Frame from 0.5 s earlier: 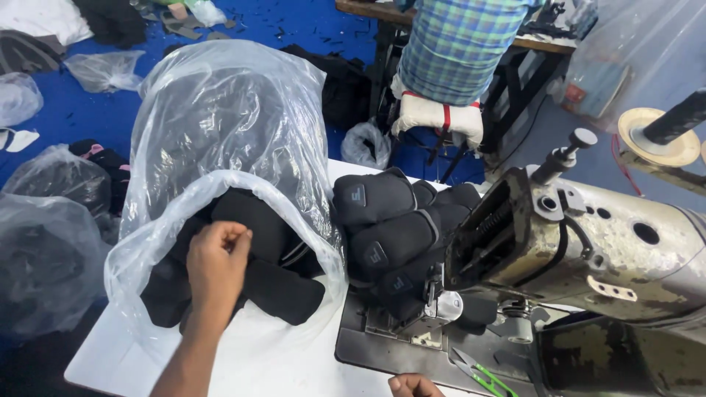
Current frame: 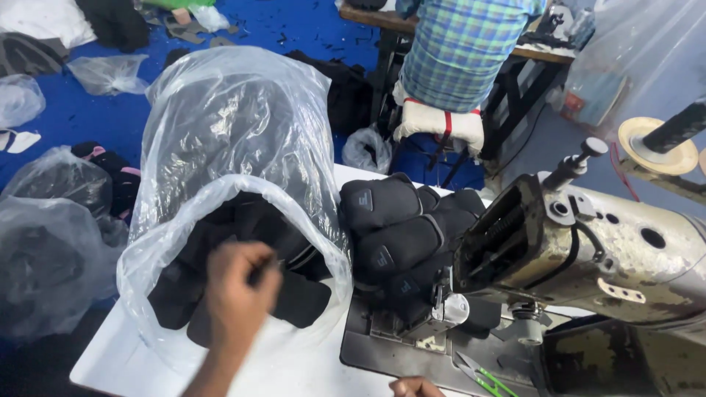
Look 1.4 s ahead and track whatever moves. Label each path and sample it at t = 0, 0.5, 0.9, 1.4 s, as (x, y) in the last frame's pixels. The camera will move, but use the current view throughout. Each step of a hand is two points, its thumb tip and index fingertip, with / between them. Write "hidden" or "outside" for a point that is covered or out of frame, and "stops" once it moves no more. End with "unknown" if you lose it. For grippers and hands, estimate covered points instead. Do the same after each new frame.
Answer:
black neoprene pad: (256, 256) (400, 381) (402, 370) (416, 360)
left hand: (278, 267)/(270, 258) (396, 391)/(394, 325) (380, 339)/(391, 331) (420, 333)/(417, 323)

